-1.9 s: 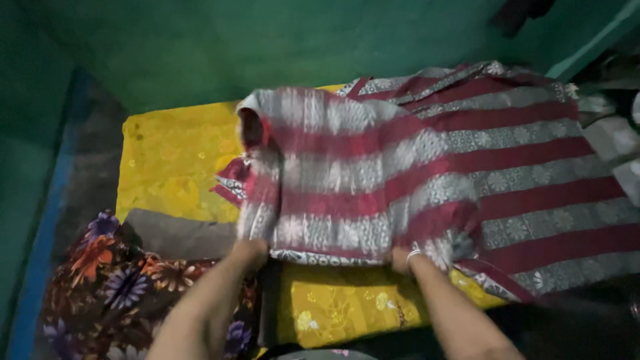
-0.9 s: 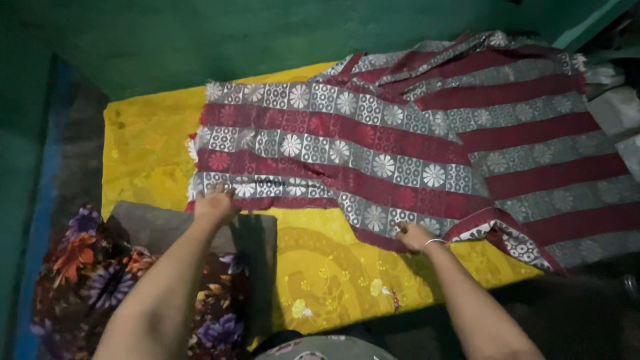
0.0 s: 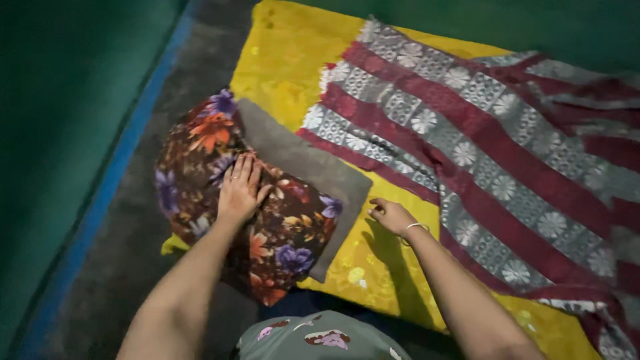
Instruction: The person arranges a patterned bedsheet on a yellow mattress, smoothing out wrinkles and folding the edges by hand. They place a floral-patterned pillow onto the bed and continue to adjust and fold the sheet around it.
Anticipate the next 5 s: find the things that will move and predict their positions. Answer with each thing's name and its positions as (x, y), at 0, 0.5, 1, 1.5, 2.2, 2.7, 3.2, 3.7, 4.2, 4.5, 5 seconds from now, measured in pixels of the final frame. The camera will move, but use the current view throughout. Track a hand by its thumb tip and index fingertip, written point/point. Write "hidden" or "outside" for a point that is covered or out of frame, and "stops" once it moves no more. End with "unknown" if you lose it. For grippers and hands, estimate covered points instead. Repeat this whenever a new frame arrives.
floral pillow stacked with grey pillow and cloth: (250, 200) (225, 201) (227, 200) (238, 206) (305, 208) (474, 230) outside outside outside outside outside
left hand: (270, 187)/(258, 160) (190, 189)/(161, 188) (167, 229)/(199, 220) (207, 232)/(233, 237) (256, 210)/(285, 220) (413, 181)/(431, 198) outside/(637, 224) (603, 247)/(581, 221) (527, 242)/(512, 212) (492, 246)/(492, 226) (513, 257)/(514, 229)
right hand: (369, 212)/(372, 203) (290, 214)/(299, 183) (284, 190)/(295, 187) (296, 173)/(301, 165) (356, 191)/(355, 196) (549, 245)/(531, 242) outside outside (554, 297)/(555, 274) (552, 299)/(571, 288) (598, 324)/(612, 320)

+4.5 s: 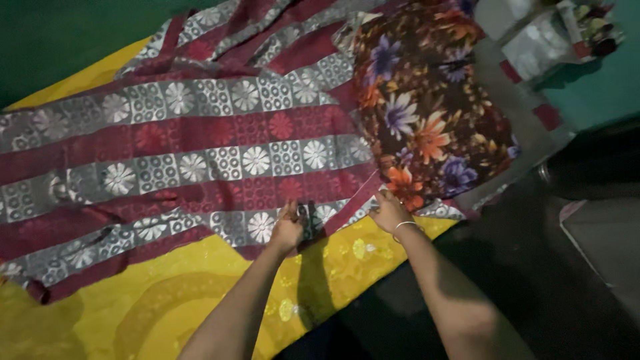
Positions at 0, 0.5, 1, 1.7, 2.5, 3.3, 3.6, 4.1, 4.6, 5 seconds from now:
floral pillow stacked with grey pillow and cloth: (430, 105) (431, 116) (423, 110) (410, 98) (428, 98) (449, 79) (470, 62) (492, 82) stops
left hand: (303, 217)/(293, 200) (311, 218)/(297, 194) (310, 201)/(297, 181) (355, 122)/(337, 125) (366, 117)/(355, 132) (394, 117)/(400, 128) (399, 166)/(388, 143) (366, 204)/(360, 197) (382, 209)/(386, 200) (381, 212)/(387, 203)
right hand: (371, 212)/(375, 191) (409, 198)/(414, 185) (442, 165)/(454, 151) (426, 111)/(436, 102) (476, 99)/(471, 105) (502, 68)/(499, 69) (466, 112)/(488, 86) (414, 201)/(417, 173) (442, 225)/(448, 210) (468, 216)/(468, 210)

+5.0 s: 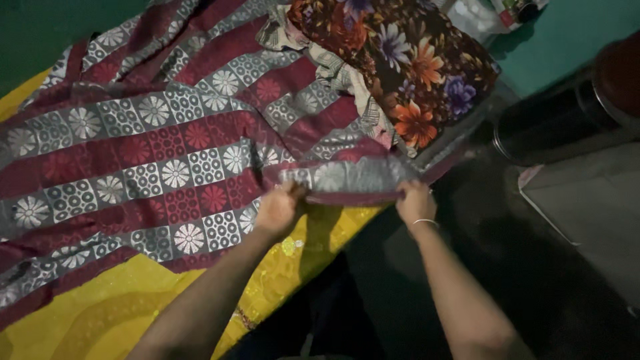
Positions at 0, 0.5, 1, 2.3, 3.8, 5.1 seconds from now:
maroon and grey striped bedsheet: (180, 135) (202, 141) (202, 156) (224, 164) (219, 170) (180, 159)
left hand: (302, 205)/(309, 195) (308, 269)/(309, 270) (308, 281)/(315, 269) (239, 230)/(242, 231) outside outside
right hand: (401, 199)/(401, 193) (399, 216)/(393, 208) (392, 218)/(391, 209) (331, 241)/(325, 218) (244, 323)/(241, 305) (28, 329)/(35, 308)

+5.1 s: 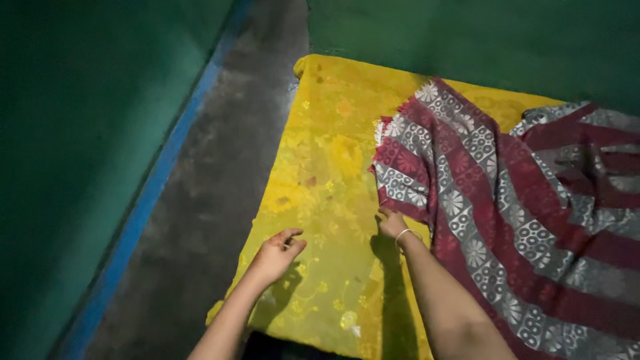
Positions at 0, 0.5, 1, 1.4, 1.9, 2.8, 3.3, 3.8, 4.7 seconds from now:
maroon and grey striped bedsheet: (545, 215) (516, 210) (494, 220) (454, 246) (442, 281) (420, 221) (459, 220) (508, 239) (541, 206)
left hand: (304, 243)/(300, 230) (274, 229)/(275, 220) (264, 190)/(271, 181) (273, 218)/(287, 208) (297, 242)/(306, 239) (303, 173)/(320, 175) (314, 176)/(334, 163) (337, 188)/(342, 187) (445, 60)/(459, 64)
right hand: (376, 219)/(379, 206) (375, 202)/(379, 199) (349, 213)/(351, 206) (304, 246)/(297, 238) (337, 287)/(348, 279) (295, 239)/(303, 235) (335, 201)/(346, 180) (335, 281)/(343, 284) (455, 245)/(484, 235)

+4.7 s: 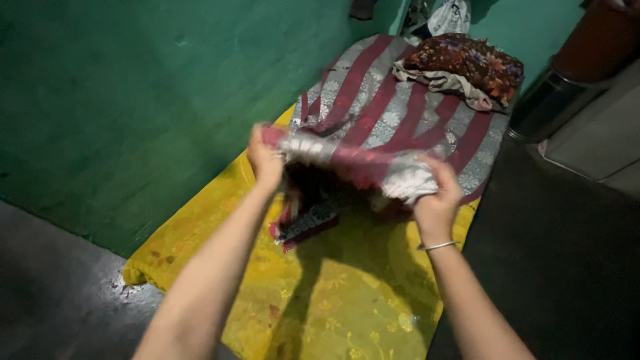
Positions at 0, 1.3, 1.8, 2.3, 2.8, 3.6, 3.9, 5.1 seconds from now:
maroon and grey striped bedsheet: (390, 130) (370, 145) (360, 168) (364, 164) (364, 175) (352, 225) (346, 151) (346, 151)
left hand: (262, 137)/(271, 131) (250, 205)/(246, 196) (233, 294)/(226, 288) (232, 246)/(223, 232) (326, 292)/(319, 253) (307, 356)/(305, 339) (302, 359)/(312, 338) (441, 260)/(429, 234)
right hand: (415, 176)/(415, 159) (393, 232)/(389, 225) (402, 314)/(401, 315) (381, 249)/(384, 242) (345, 270)/(339, 264) outside outside/(361, 354) (527, 263)/(522, 237)

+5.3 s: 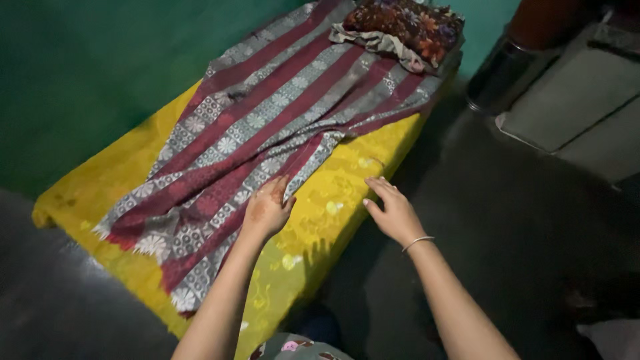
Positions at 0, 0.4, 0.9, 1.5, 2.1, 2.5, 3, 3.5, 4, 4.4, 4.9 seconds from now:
maroon and grey striped bedsheet: (280, 120) (280, 120) (280, 120) (280, 120) (276, 116) (285, 111) (293, 119) (305, 125) (311, 127) (313, 138) (304, 162)
left hand: (293, 198)/(285, 176) (313, 153)/(304, 132) (347, 121)/(340, 104) (380, 100)/(368, 86) (368, 93)/(363, 90) (388, 104)/(382, 100) (385, 97)/(382, 96) (408, 105)/(405, 110) (353, 104)/(342, 104) (335, 131)/(331, 139) (334, 151)/(327, 165)
right hand: (366, 201)/(368, 179) (379, 148)/(380, 131) (412, 113)/(414, 98) (434, 84)/(431, 74) (418, 105)/(414, 103) (421, 95)/(420, 96) (419, 81)/(419, 81) (424, 82)/(424, 83) (416, 63)/(408, 56) (408, 66)/(401, 57) (404, 66)/(398, 58)

